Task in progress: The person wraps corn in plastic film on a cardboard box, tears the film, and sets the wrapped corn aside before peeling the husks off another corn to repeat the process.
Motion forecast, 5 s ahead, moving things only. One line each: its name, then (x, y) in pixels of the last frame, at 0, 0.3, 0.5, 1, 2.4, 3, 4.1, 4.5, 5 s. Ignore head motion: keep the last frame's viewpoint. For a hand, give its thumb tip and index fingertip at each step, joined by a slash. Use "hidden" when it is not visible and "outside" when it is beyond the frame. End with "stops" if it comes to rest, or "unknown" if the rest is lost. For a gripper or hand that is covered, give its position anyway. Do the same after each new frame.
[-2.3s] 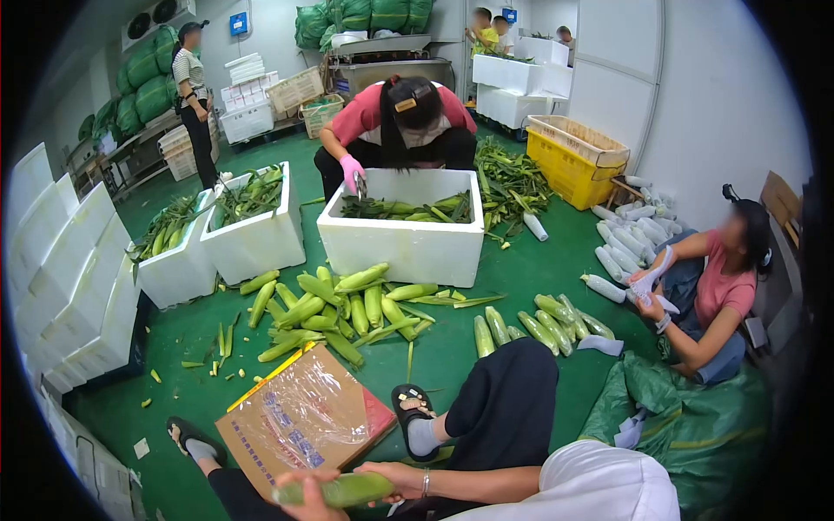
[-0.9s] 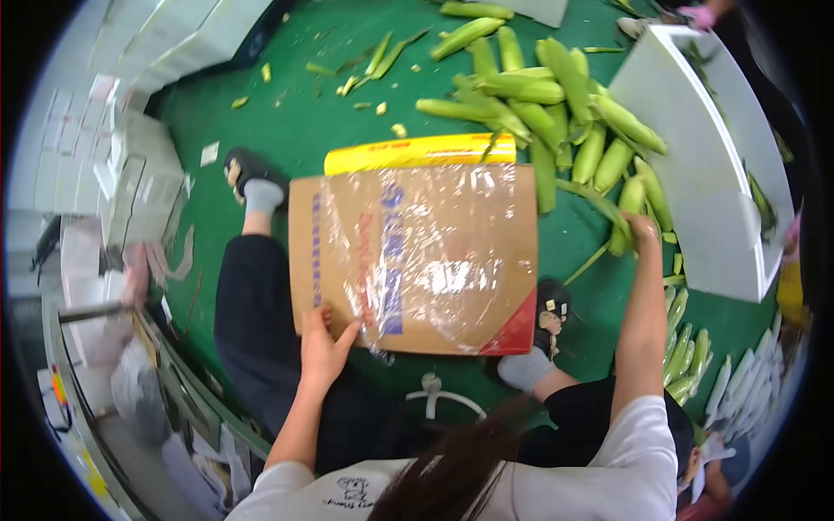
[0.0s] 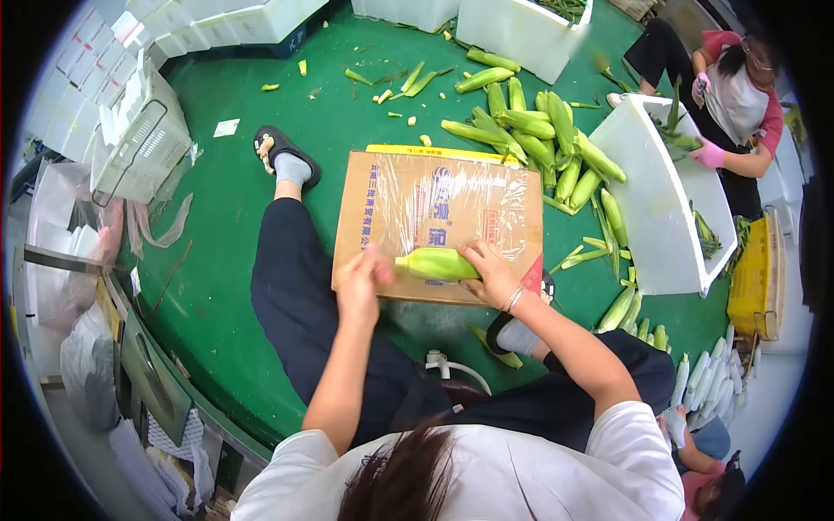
green ear of corn: (439, 264) (464, 252) (474, 251) (452, 302) (469, 309) (488, 341) (631, 311) hidden hidden
green ear of corn: (614, 218) (614, 218) (614, 218) (614, 218) (614, 218) (614, 218) (614, 218) (614, 218) (602, 204)
left hand: (377, 247)/(385, 264) (450, 262)/(441, 229) (436, 265)/(442, 227) (435, 319)/(441, 285) (454, 306)/(456, 281) (467, 347)/(462, 324) (599, 309)/(591, 315) (454, 239)/(452, 237) (410, 282)/(388, 270)
right hand: (467, 282)/(462, 251) (472, 276)/(479, 243) (505, 291)/(512, 276) (446, 307)/(464, 286) (458, 271)/(466, 273) (426, 289)/(411, 275) (579, 327)/(580, 330) (625, 256)/(635, 257) (606, 215)/(615, 208)

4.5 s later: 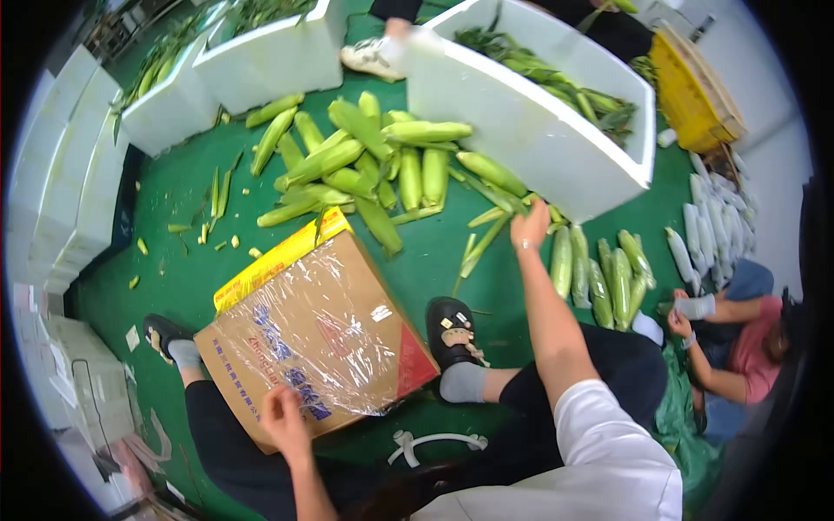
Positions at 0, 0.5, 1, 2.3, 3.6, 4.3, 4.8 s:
green ear of corn: (491, 172) (460, 179) (468, 211) (317, 406) (425, 476) (406, 407) hidden
left hand: (290, 392)/(290, 389) (300, 432)/(279, 430) (298, 424)/(305, 430) (320, 424)/(296, 408) (369, 477)/(361, 462) (393, 373)/(420, 369) (301, 375)/(301, 368)
right hand: (526, 214)/(538, 205) (473, 189)/(477, 174) (451, 220)/(480, 214) (340, 419)/(319, 394) (328, 430)/(304, 400) (400, 469)/(416, 462) (497, 214)/(498, 217)

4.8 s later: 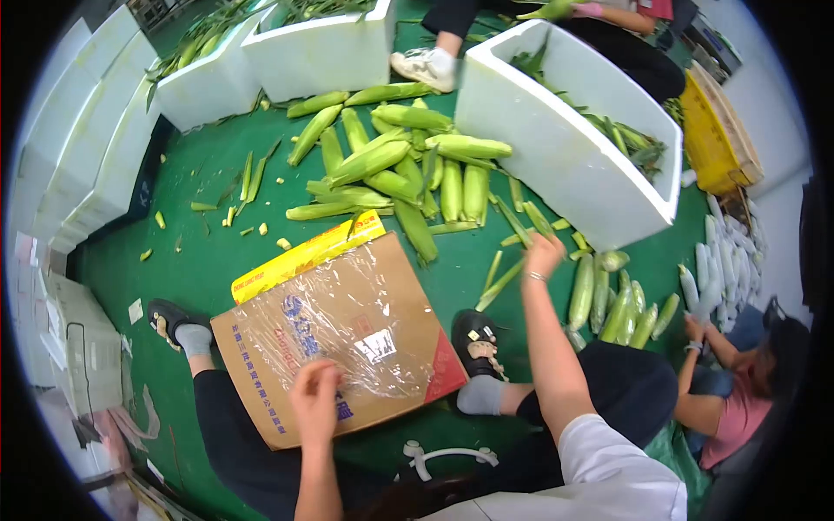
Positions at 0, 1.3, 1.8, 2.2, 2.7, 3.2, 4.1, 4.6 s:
green ear of corn: hidden (340, 397) (358, 398) (333, 416) (373, 437) hidden hidden hidden
green ear of corn: (416, 231) (416, 231) (416, 231) (416, 231) (416, 231) (416, 231) (416, 231) (383, 215)
left hand: (336, 372)/(336, 365) (327, 407)/(309, 389) (350, 429)/(327, 396) (348, 430)/(319, 400) (379, 440)/(357, 419) unknown
right hand: (535, 235)/(535, 237) (370, 400)/(335, 375) (418, 371)/(418, 365) (343, 404)/(354, 372) (329, 409)/(308, 382) unknown

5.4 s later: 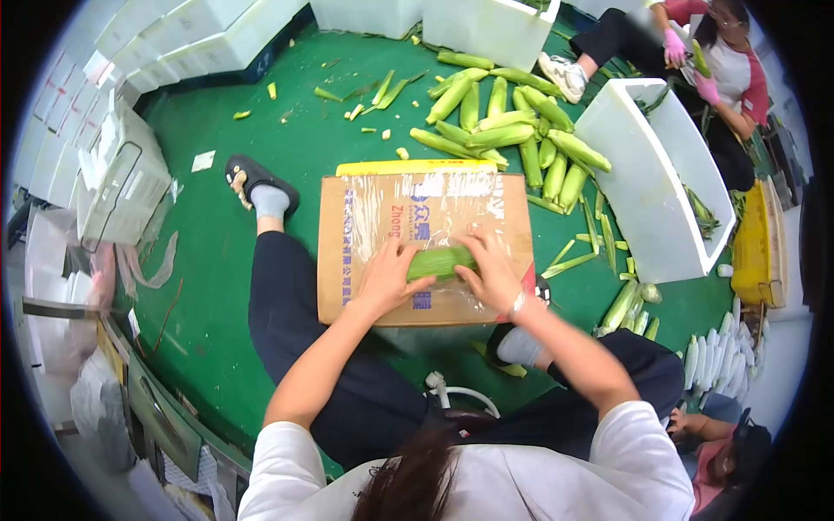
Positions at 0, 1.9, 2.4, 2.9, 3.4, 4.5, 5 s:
green ear of corn: (439, 263) hidden (538, 343) hidden hidden hidden hidden
green ear of corn: (554, 176) (554, 176) (554, 176) (554, 176) (556, 180) (448, 254) (448, 291)

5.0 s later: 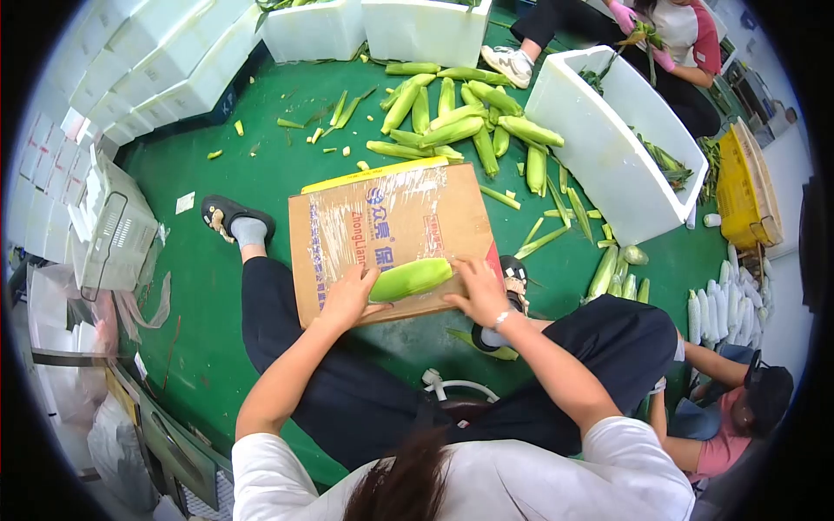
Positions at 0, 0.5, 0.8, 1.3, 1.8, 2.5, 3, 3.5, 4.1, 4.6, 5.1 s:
green ear of corn: (409, 279) (417, 297) (409, 311) (419, 284) (505, 422) (516, 288) (605, 239) hidden hidden hidden hidden
green ear of corn: (536, 167) (536, 167) (536, 167) (536, 167) (536, 167) (536, 167) (536, 167) (536, 158) (420, 194) (396, 277) (411, 270)
left hand: (387, 307)/(377, 273) (390, 327)/(385, 293) (402, 318)/(394, 285) (416, 304)/(398, 269) (452, 411)/(457, 418) (525, 269)/(508, 247) (563, 242)/(551, 229) (359, 257)/(354, 254) (366, 290)/(338, 282) (367, 260)/(371, 262) (393, 299)/(390, 259)
right hand: (454, 286)/(462, 263) (490, 294)/(488, 289) (427, 283)/(441, 273) (380, 260)/(376, 255) (406, 332)/(402, 314) (518, 304)/(502, 298) (600, 268)/(593, 263) (528, 167)/(547, 165) (439, 220)/(447, 189) (420, 286)/(399, 254) (491, 265)/(489, 260)

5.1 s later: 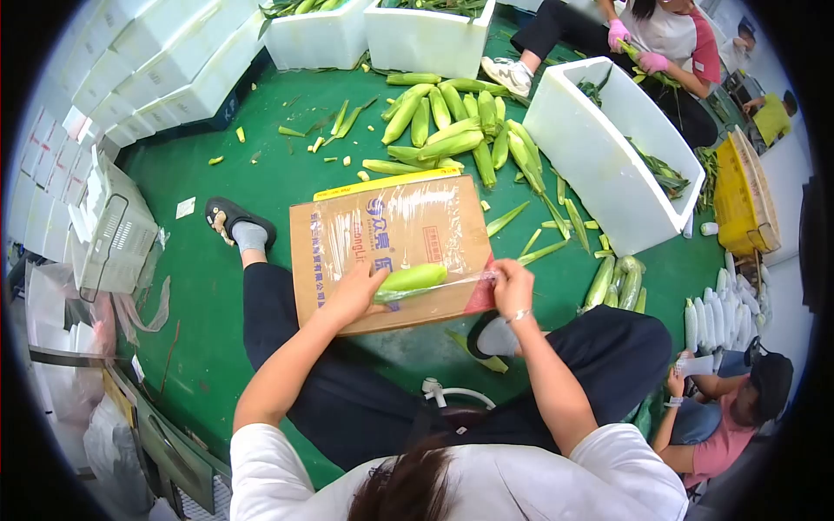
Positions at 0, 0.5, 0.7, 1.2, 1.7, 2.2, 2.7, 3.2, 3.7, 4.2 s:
green ear of corn: (410, 280) (396, 271) (410, 275) (466, 419) (470, 307) (607, 270) (571, 270) (534, 269) stops
green ear of corn: (525, 160) (525, 160) (525, 160) (525, 160) (525, 160) (525, 160) (514, 153) (381, 229) (405, 258) (414, 315)
left hand: (393, 309)/(389, 269) (391, 290)/(376, 253) (401, 289)/(387, 263) (441, 417)/(441, 429) (495, 264)/(498, 268) (468, 256)/(467, 248) (340, 293)/(326, 283) (355, 300)/(347, 307) (400, 276)/(391, 244) (399, 334)/(404, 298)
right hand: (489, 276)/(487, 271) (398, 241)/(417, 217) (386, 260)/(381, 253) (404, 319)/(396, 292) (508, 320)/(479, 340) (625, 256)/(618, 261) (508, 166)/(523, 165) (411, 246)/(401, 217) (424, 276)/(417, 247) (444, 308)/(446, 290)

